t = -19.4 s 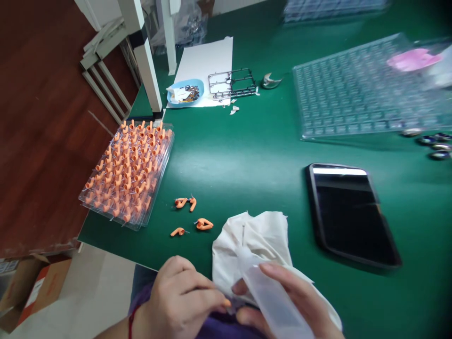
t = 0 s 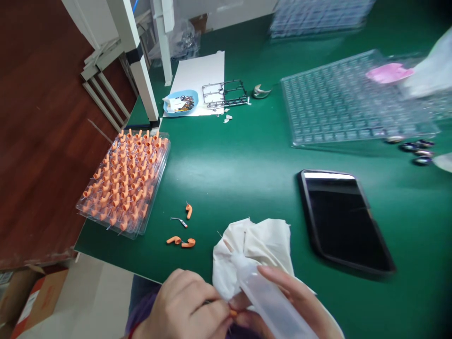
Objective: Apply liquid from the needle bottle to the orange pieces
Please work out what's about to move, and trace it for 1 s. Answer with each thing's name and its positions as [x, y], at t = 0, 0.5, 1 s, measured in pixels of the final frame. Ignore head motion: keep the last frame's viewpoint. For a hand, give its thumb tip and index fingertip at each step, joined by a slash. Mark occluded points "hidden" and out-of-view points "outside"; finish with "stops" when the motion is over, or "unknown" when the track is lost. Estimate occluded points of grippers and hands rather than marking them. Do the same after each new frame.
orange plastic piece: [232, 313] outside [209, 293]
left hand: [229, 310]/[232, 310] [243, 330]/[237, 334] [207, 292]/[210, 295]

